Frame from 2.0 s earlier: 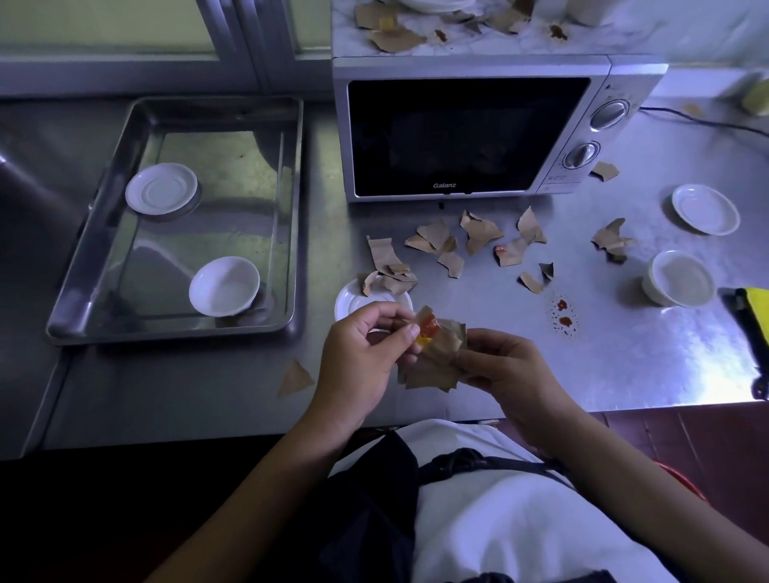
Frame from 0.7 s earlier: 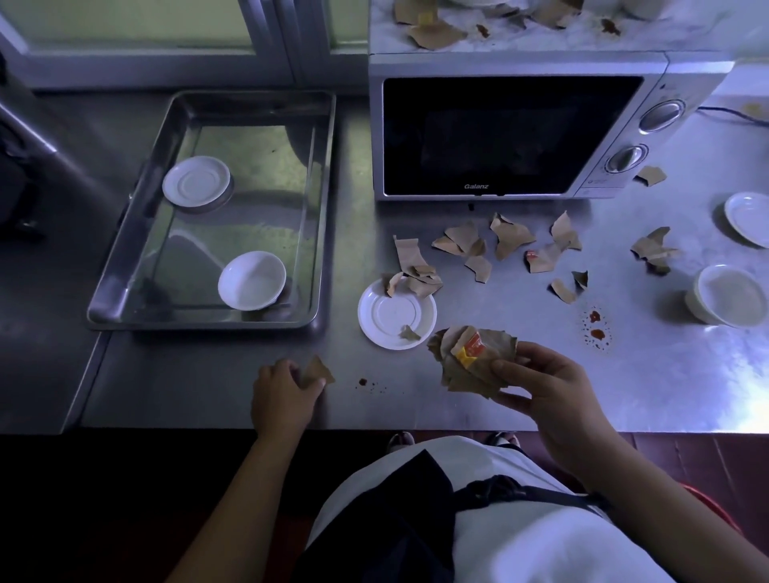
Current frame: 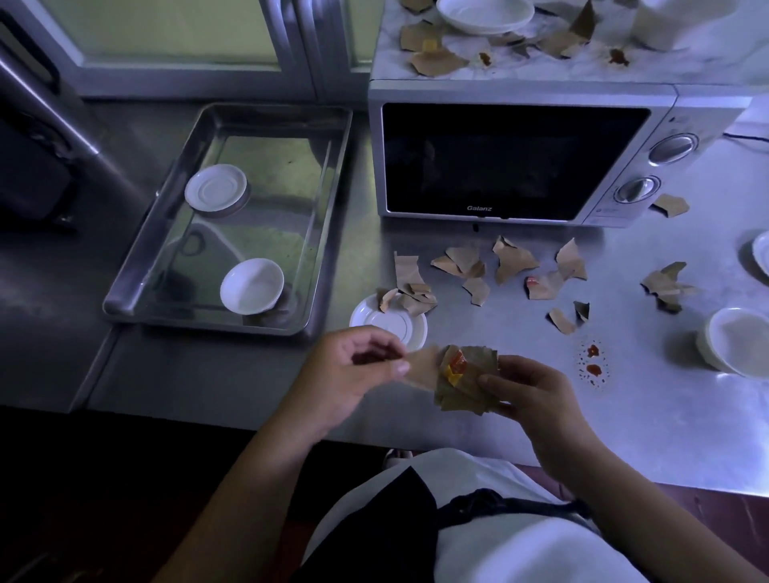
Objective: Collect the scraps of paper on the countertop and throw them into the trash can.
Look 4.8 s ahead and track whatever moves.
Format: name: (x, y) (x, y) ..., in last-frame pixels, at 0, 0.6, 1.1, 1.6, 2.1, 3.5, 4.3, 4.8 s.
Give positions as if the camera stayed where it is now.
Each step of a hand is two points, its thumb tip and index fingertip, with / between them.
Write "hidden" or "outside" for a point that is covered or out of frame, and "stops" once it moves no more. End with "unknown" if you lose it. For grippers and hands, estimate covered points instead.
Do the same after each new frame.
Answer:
stack of brown paper scraps: (465, 379) (522, 383) (545, 359) (555, 359) (535, 384) (552, 420) (560, 442) (552, 434)
triangular brown paper scrap: (421, 368) (540, 371) hidden hidden hidden hidden hidden hidden
curled brown paper scraps: (408, 301) (408, 301) (408, 301) (415, 300) (424, 297) stops
left hand: (404, 369)/(405, 355) (508, 374)/(516, 366) (392, 319)/(387, 312) (387, 303)/(384, 303) (397, 325)/(403, 321) (428, 279)/(427, 268) (417, 297)/(428, 287) (409, 296)/(426, 289)
right hand: (484, 379)/(479, 366) (536, 382)/(523, 369) (570, 361)/(559, 348) (576, 371)/(574, 354) (553, 400)/(554, 383) (570, 436)/(573, 422) (580, 464)/(588, 448) (572, 452)/(577, 439)

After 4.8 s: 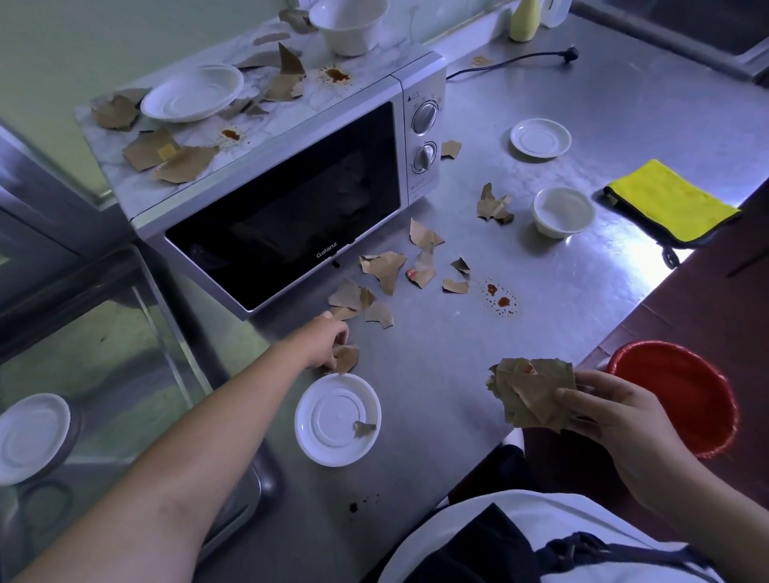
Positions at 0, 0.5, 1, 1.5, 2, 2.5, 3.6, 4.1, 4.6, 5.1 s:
stack of brown paper scraps: (532, 392) (528, 389) (512, 382) (475, 401) (488, 398) (519, 395) (467, 415) (499, 417) (520, 411) (545, 406)
curled brown paper scraps: (345, 358) (342, 357) (393, 356) (472, 400) hidden hidden hidden hidden hidden hidden
long brown paper strip: (313, 349) (313, 349) (313, 349) (313, 349) (313, 349) (324, 352) (466, 385) hidden hidden hidden
tiny brown paper scrap: (364, 428) (364, 428) (364, 428) (364, 428) (364, 428) (364, 428) hidden hidden (363, 422) (489, 382)
left hand: (332, 367)/(340, 349) (330, 367)/(334, 350) (396, 379)/(383, 366) (485, 425)/(454, 341) (498, 426)/(478, 397) (319, 355)/(278, 351) (454, 393)/(459, 382) (384, 393)/(393, 386) (366, 430)/(366, 427) (490, 397)/(488, 377)
right hand: (557, 395)/(548, 378) (560, 404)/(544, 379) (536, 385)/(527, 368) (499, 409)/(482, 389) (492, 412)/(483, 402) (527, 399)/(519, 384) (482, 434)/(478, 420) (501, 416)/(500, 394) (527, 412)/(525, 386) (557, 410)/(545, 382)

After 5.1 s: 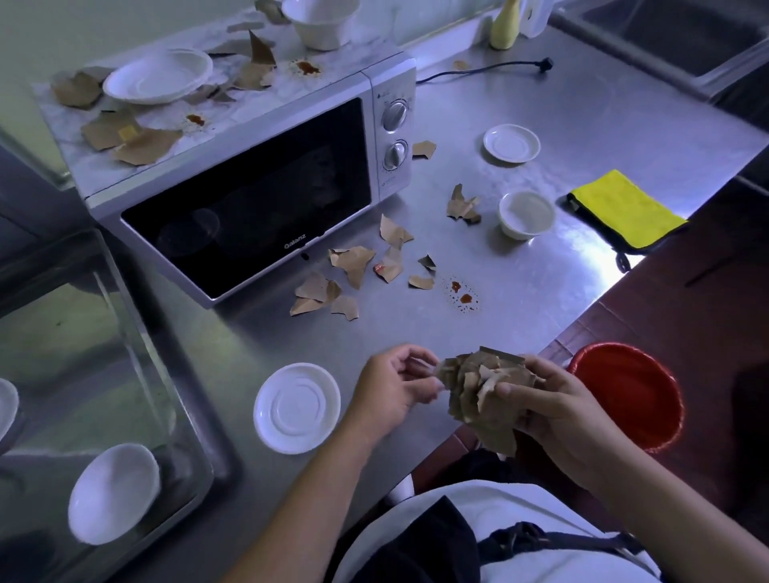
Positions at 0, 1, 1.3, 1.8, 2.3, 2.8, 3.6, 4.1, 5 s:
stack of brown paper scraps: (488, 394) (693, 418) (665, 414) (638, 382) hidden hidden hidden hidden hidden
small notched brown paper scrap: (345, 307) (345, 307) (345, 307) (345, 307) (345, 307) (345, 307) (352, 304) (412, 330) (433, 362)
left hand: (440, 386)/(438, 367) (639, 370)/(642, 366) (639, 380)/(644, 377) (645, 364)/(648, 362) (639, 339)/(645, 332) (431, 349)/(432, 344) (348, 306)/(353, 314) (427, 330)/(415, 328) (437, 365)/(429, 350)
right hand: (495, 397)/(491, 372) (704, 418)/(693, 414) (672, 410)/(671, 414) (655, 391)/(652, 395) (662, 352)/(655, 351) (600, 313)/(592, 313) (531, 305)/(521, 305) (460, 269)/(459, 264) (416, 275)/(419, 279)

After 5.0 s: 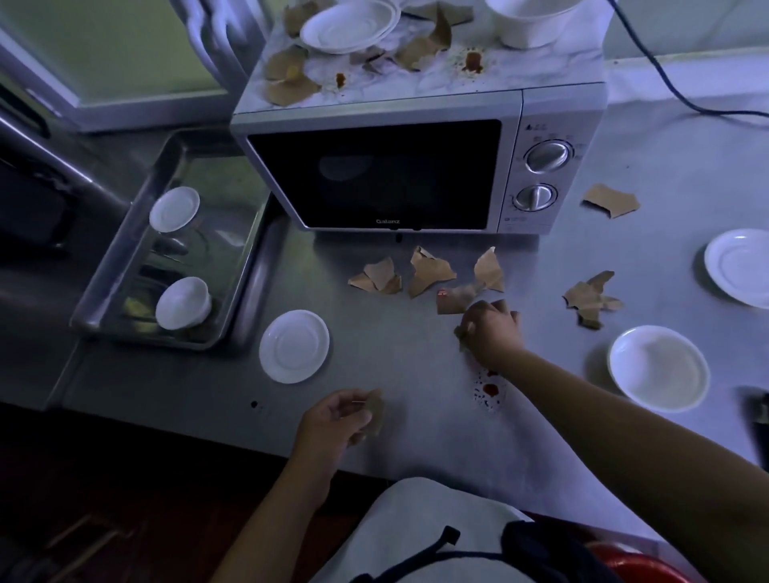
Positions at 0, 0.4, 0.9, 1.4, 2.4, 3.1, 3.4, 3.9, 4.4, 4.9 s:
small notched brown paper scrap: (374, 411) (371, 420) (401, 407) hidden hidden hidden hidden hidden hidden hidden
small oblong brown paper scrap: (463, 337) (467, 345) (429, 407) (426, 400) (438, 460) (449, 459) (433, 440) hidden hidden hidden
small dark folded paper scrap: (500, 307) (498, 303) (420, 407) hidden hidden hidden hidden hidden hidden hidden
overlapping brown paper scraps: (377, 276) (377, 276) (377, 276) (377, 276) (375, 286) (374, 308) (412, 359) (434, 434) (511, 463) (571, 477)
left hand: (369, 417)/(372, 400) (365, 424)/(368, 408) (392, 402)/(394, 381) (407, 383)/(415, 361) (375, 279)/(377, 269) (369, 292)/(371, 287) (399, 342)/(395, 335) (421, 416)/(415, 399) (435, 290)/(433, 275) (426, 273)/(429, 276)
right hand: (463, 327)/(462, 333) (464, 329)/(463, 328) (425, 404)/(426, 397) (424, 392)/(424, 384) (434, 456)/(439, 457) (446, 461)/(452, 458) (429, 437)/(441, 440) (436, 435)/(458, 438) (513, 465)/(529, 453) (572, 476)/(587, 466)

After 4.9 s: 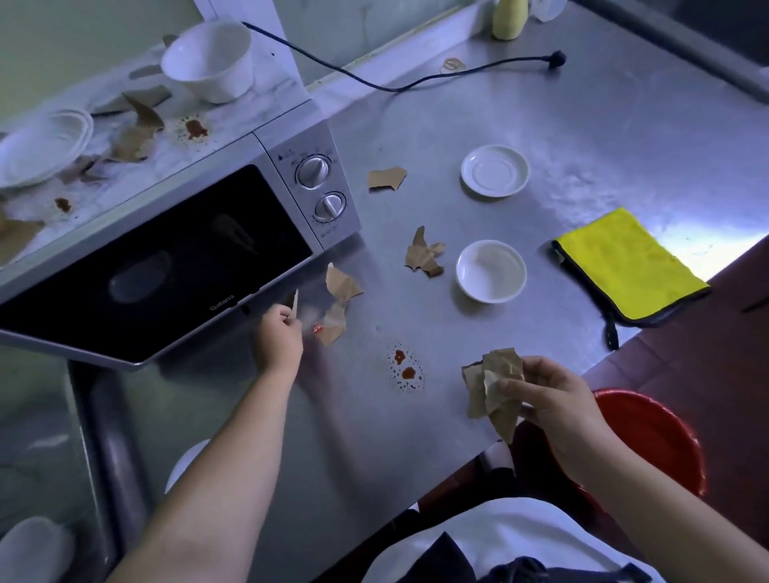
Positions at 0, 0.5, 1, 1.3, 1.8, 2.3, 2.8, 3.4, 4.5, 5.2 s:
overlapping brown paper scraps: (496, 389) (509, 380) (514, 371) (520, 376) (551, 381) (533, 333) (552, 325) (665, 327) (650, 316) (521, 329)
large pointed brown paper scrap: (294, 307) (337, 321) (348, 334) (350, 286) (363, 286) (505, 314) hidden hidden hidden hidden
red-stained brown paper scrap: (330, 325) (325, 304) (338, 321) (334, 266) (347, 273) hidden hidden hidden hidden hidden
jagged brown paper scrap: (423, 254) (423, 254) (423, 254) (423, 254) (423, 254) (423, 254) (423, 254) (423, 254) (436, 260) (482, 301)
left hand: (290, 322)/(295, 322) (328, 314)/(320, 313) (338, 330)/(331, 325) (340, 289)/(329, 281) (356, 284)/(350, 275) (492, 332)/(488, 310) (519, 336)/(522, 314) (428, 256)/(413, 243) (420, 270)/(430, 269) (506, 326)/(510, 325)
right hand: (496, 388)/(499, 372) (508, 380)/(513, 362) (514, 372)/(520, 354) (520, 379)/(525, 359) (549, 383)/(554, 364) (549, 331)/(544, 330) (546, 321)/(556, 297) (671, 322)/(661, 314) (664, 317)/(631, 307) (520, 323)/(526, 325)

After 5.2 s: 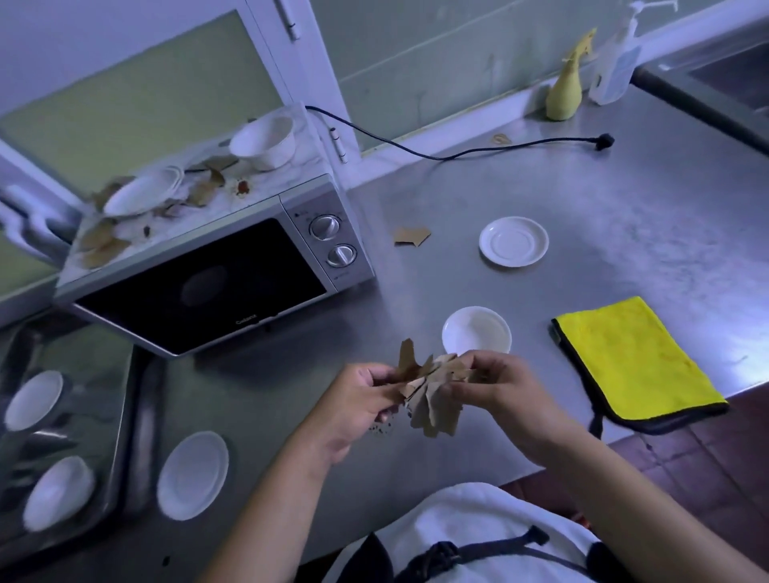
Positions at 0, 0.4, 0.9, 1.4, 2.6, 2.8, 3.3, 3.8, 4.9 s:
overlapping brown paper scraps: (435, 394) (420, 414) (360, 455) (315, 390) (310, 380) (296, 398) (309, 512) outside outside
jagged brown paper scrap: (410, 362) (397, 374) (351, 409) hidden hidden hidden hidden hidden hidden
flat angular brown paper scrap: (412, 236) (412, 236) (412, 236) (412, 236) (400, 262) (375, 290) (314, 483) outside outside
left hand: (426, 389)/(426, 389) (387, 411)/(413, 403) (360, 445)/(360, 436) (311, 387)/(313, 383) (307, 382)/(307, 373) (292, 404)/(294, 396) (298, 514)/(296, 486) outside outside
right hand: (441, 390)/(452, 393) (425, 406)/(434, 386) (363, 451)/(382, 421) (414, 359)/(411, 356) (411, 258)/(410, 268) (387, 294)/(379, 293) (329, 497)/(319, 498) outside outside

